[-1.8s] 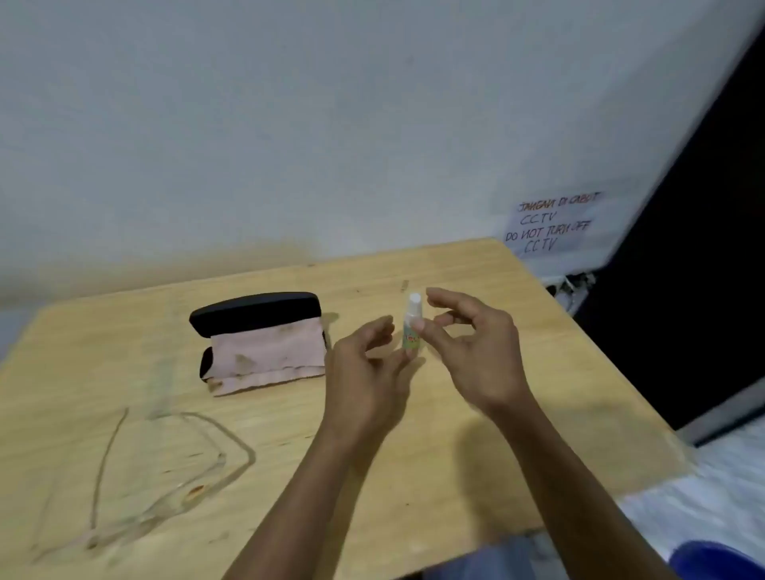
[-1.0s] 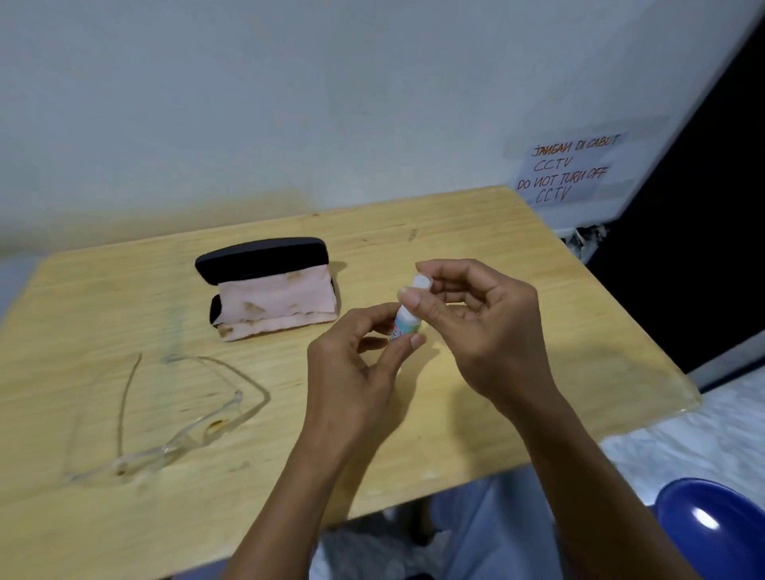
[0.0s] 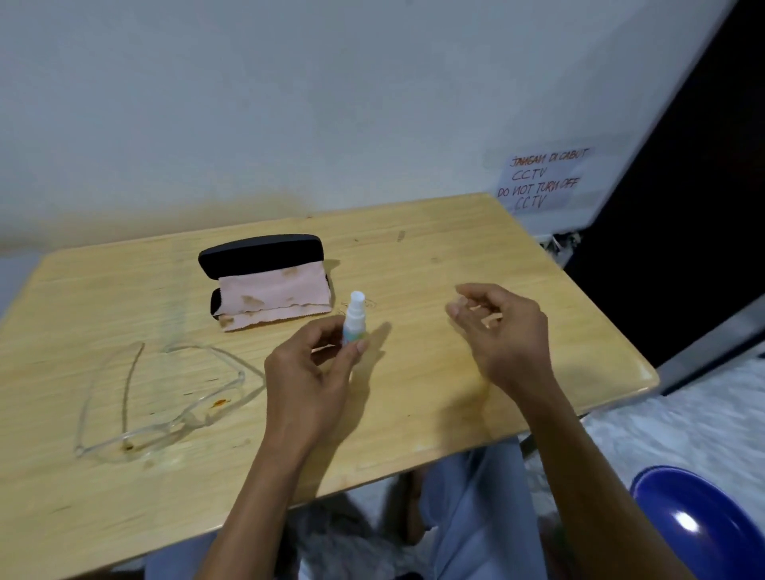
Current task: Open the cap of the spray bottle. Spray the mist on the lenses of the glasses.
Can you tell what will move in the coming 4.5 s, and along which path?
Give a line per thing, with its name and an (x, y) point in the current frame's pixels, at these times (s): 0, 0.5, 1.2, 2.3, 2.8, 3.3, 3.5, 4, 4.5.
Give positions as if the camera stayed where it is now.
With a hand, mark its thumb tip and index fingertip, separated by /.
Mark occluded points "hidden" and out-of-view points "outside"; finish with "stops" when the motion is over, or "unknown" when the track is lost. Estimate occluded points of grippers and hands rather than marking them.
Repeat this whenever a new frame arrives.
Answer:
small spray bottle: (354, 323) (363, 319) (378, 327) (349, 376) (348, 371) (331, 378) (321, 378) (296, 349) (269, 336)
clear-framed glasses: (176, 423) (176, 423) (176, 423) (198, 401) (179, 336) (194, 333) (193, 329) (192, 312) (202, 308)
left hand: (361, 342)/(352, 319) (370, 337)/(360, 318) (388, 353)/(383, 328) (192, 403)/(191, 399) (171, 341)/(187, 344) (185, 336)/(199, 342) (185, 330)/(190, 334) (176, 317)/(175, 311) (190, 313)/(186, 309)
right hand: (451, 303)/(456, 288) (452, 324)/(464, 304) (385, 318)/(385, 284) (348, 341)/(332, 325) (339, 336)/(319, 310) (323, 346)/(297, 316) (315, 348)/(286, 313) (276, 335)/(255, 283) (235, 308)/(223, 251)

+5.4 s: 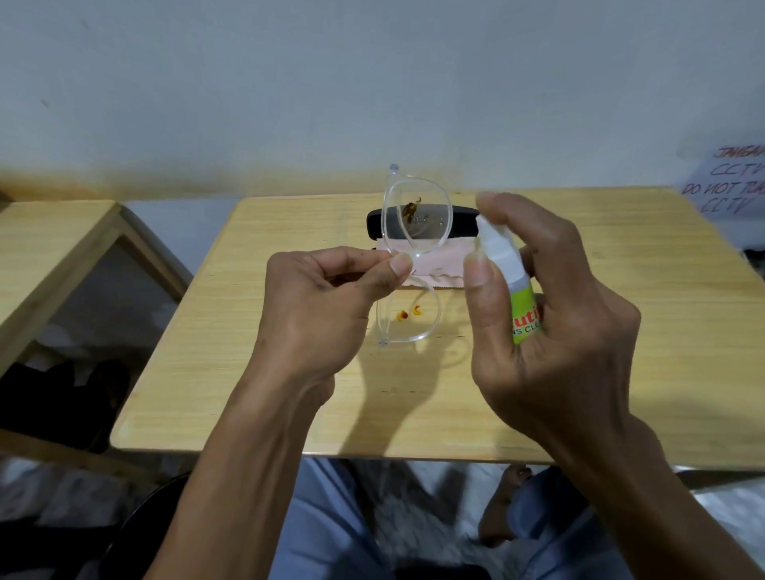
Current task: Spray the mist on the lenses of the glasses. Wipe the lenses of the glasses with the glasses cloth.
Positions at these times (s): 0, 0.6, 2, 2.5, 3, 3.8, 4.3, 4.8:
small spray bottle: (514, 291) (498, 345) (521, 292) (518, 298) (586, 267) (587, 258) (587, 249) (587, 249)
clear-framed glasses: (410, 261) (404, 236) (421, 281) (419, 284) (347, 282) (369, 283) (354, 285) (337, 287)
left hand: (405, 258)/(398, 259) (403, 228)/(397, 243) (415, 278)/(413, 282) (414, 280)/(412, 285) (347, 267)/(340, 267) (364, 271)/(360, 271) (350, 274)/(347, 279) (335, 281)/(329, 281)
right hand: (487, 251)/(493, 201) (467, 313)/(460, 270) (525, 239)/(510, 226) (520, 246)/(507, 235) (581, 245)/(580, 230) (589, 243)/(597, 231) (575, 242)/(601, 210) (459, 276)/(468, 260)

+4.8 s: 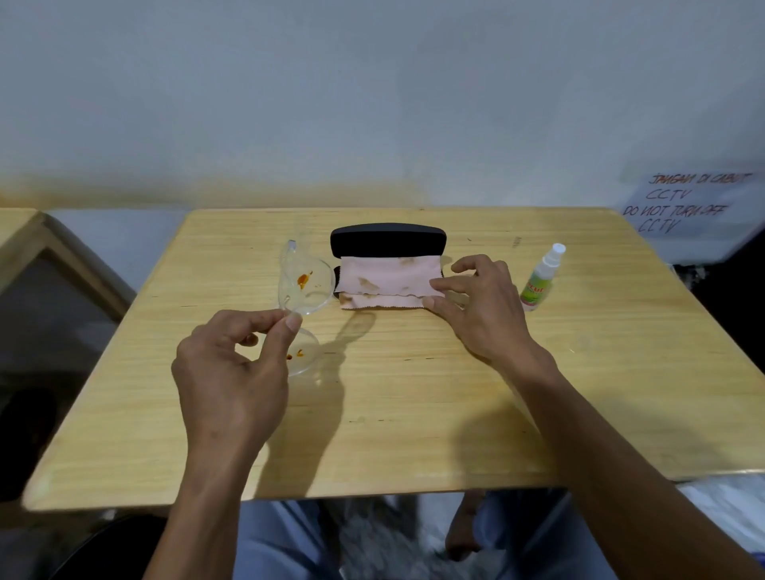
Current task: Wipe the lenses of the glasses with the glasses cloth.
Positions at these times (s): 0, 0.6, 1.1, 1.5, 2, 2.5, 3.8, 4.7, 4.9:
clear-framed glasses: (300, 316) (299, 309) (305, 310) (330, 323) (376, 335) (378, 346) (365, 343) (381, 345) (384, 346)
pink glasses cloth: (388, 281) (381, 282) (424, 274) (438, 309) (410, 298) (389, 304) (377, 299) (398, 299) (391, 300)
left hand: (298, 308)/(292, 309) (300, 303)/(292, 305) (302, 303)/(296, 306) (327, 317)/(323, 323) (372, 325)/(369, 334) (379, 328)/(374, 336) (364, 329)/(363, 341) (379, 336)/(379, 349) (385, 340)/(382, 355)
right hand: (426, 296)/(434, 279) (422, 277)/(424, 281) (439, 213)/(437, 246) (445, 235)/(442, 272) (401, 247)/(392, 269) (389, 292)/(379, 280) (359, 311)/(373, 292) (395, 279)/(400, 266) (386, 274)/(394, 267)

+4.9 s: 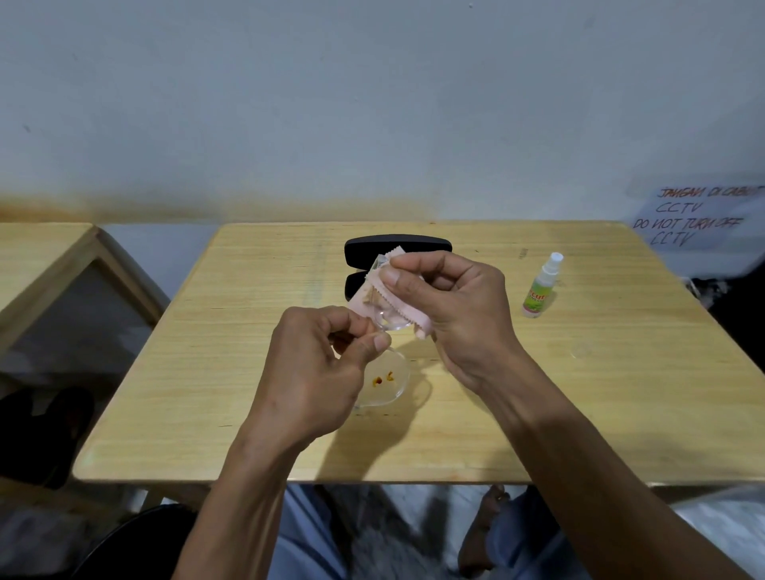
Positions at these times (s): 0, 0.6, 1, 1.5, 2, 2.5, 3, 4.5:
clear-framed glasses: (385, 340) (374, 340) (373, 333) (379, 336) (377, 336) (386, 337) (378, 335) (370, 288)
pink glasses cloth: (388, 295) (381, 295) (404, 300) (386, 290) (413, 301) (398, 282) (414, 276) (384, 336)
left hand: (387, 335)/(383, 347) (372, 330)/(370, 341) (374, 322)/(378, 331) (380, 330)/(381, 340) (380, 325)/(382, 336) (386, 332)/(387, 346) (379, 331)/(376, 341) (370, 292)/(369, 292)
right hand: (387, 275)/(394, 269) (371, 297)/(378, 288) (401, 305)/(406, 292) (372, 289)/(379, 278) (409, 314)/(412, 298) (388, 278)/(398, 267) (412, 271)/(419, 263) (373, 311)/(378, 303)

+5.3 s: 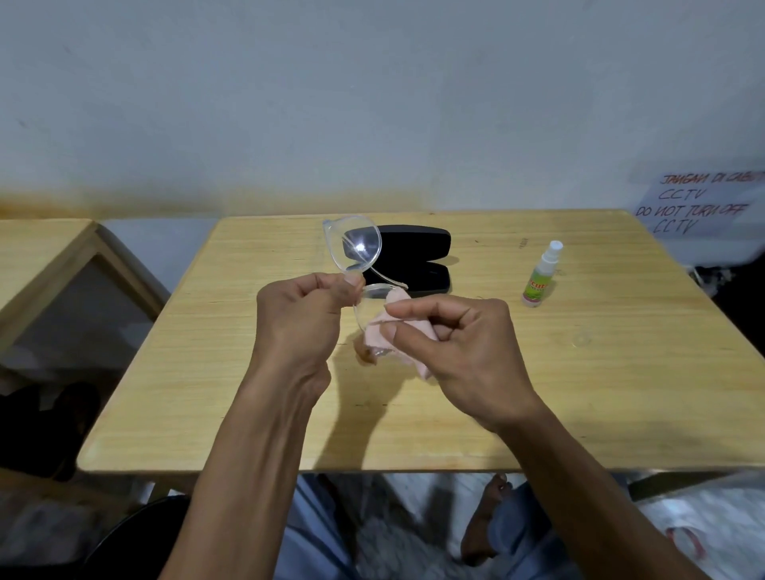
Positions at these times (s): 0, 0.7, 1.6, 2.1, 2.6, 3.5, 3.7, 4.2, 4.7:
clear-framed glasses: (362, 279) (377, 283) (379, 276) (382, 278) (378, 277) (384, 274) (380, 274) (371, 270) (360, 271)
pink glasses cloth: (398, 331) (402, 322) (400, 322) (399, 325) (394, 325) (407, 316) (405, 319) (411, 325) (400, 325)
left hand: (359, 283)/(358, 295) (382, 286)/(383, 301) (379, 276)/(374, 290) (384, 279)/(380, 298) (381, 281)/(374, 296) (384, 277)/(382, 296) (381, 274)/(376, 295) (372, 271)/(366, 286) (364, 272)/(356, 288)
right hand: (389, 329)/(390, 310) (396, 299)/(408, 285) (397, 297)/(404, 292) (387, 299)/(398, 292) (387, 300)/(398, 294) (399, 292)/(410, 292) (386, 305)/(398, 303) (409, 309)/(421, 313) (394, 322)/(403, 315)

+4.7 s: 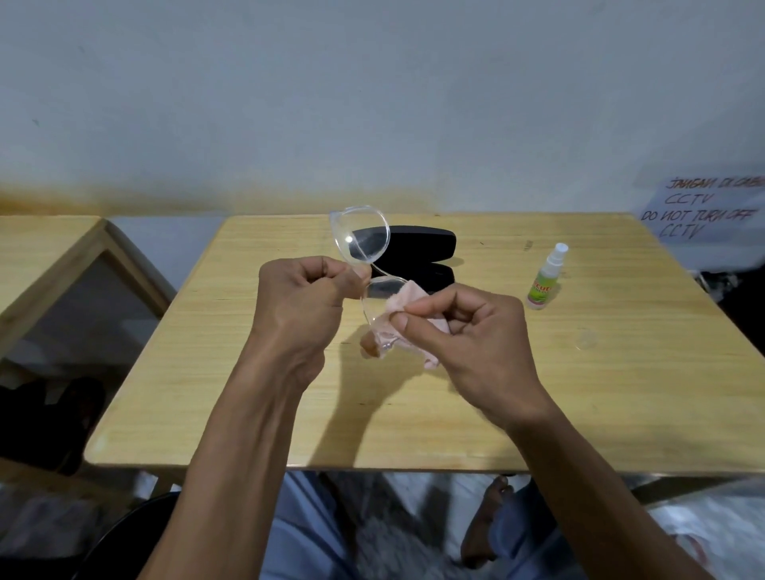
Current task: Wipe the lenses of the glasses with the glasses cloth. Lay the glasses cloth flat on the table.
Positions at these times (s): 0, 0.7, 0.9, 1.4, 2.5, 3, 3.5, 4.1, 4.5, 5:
clear-framed glasses: (367, 270) (377, 289) (368, 296) (310, 335) (304, 336) stops
pink glasses cloth: (405, 324) (441, 311) (457, 309) (487, 316) (448, 376) (436, 393) (426, 340) (445, 343) (453, 353) (444, 372)
left hand: (371, 271)/(362, 287) (370, 287)/(366, 303) (361, 293)/(358, 306) (297, 326)/(301, 327) (436, 343)/(430, 341) (416, 345)/(416, 351) (358, 299)/(358, 307) (359, 283)/(359, 297) (383, 298)/(384, 315) (438, 297)/(435, 300)
right hand: (399, 321)/(409, 315) (459, 287)/(460, 284) (482, 282)/(481, 283) (513, 287)/(511, 287) (467, 343)/(448, 339) (451, 345)/(435, 353) (516, 304)/(506, 306) (511, 302)/(521, 301) (475, 310)/(493, 292) (447, 318)/(467, 287)

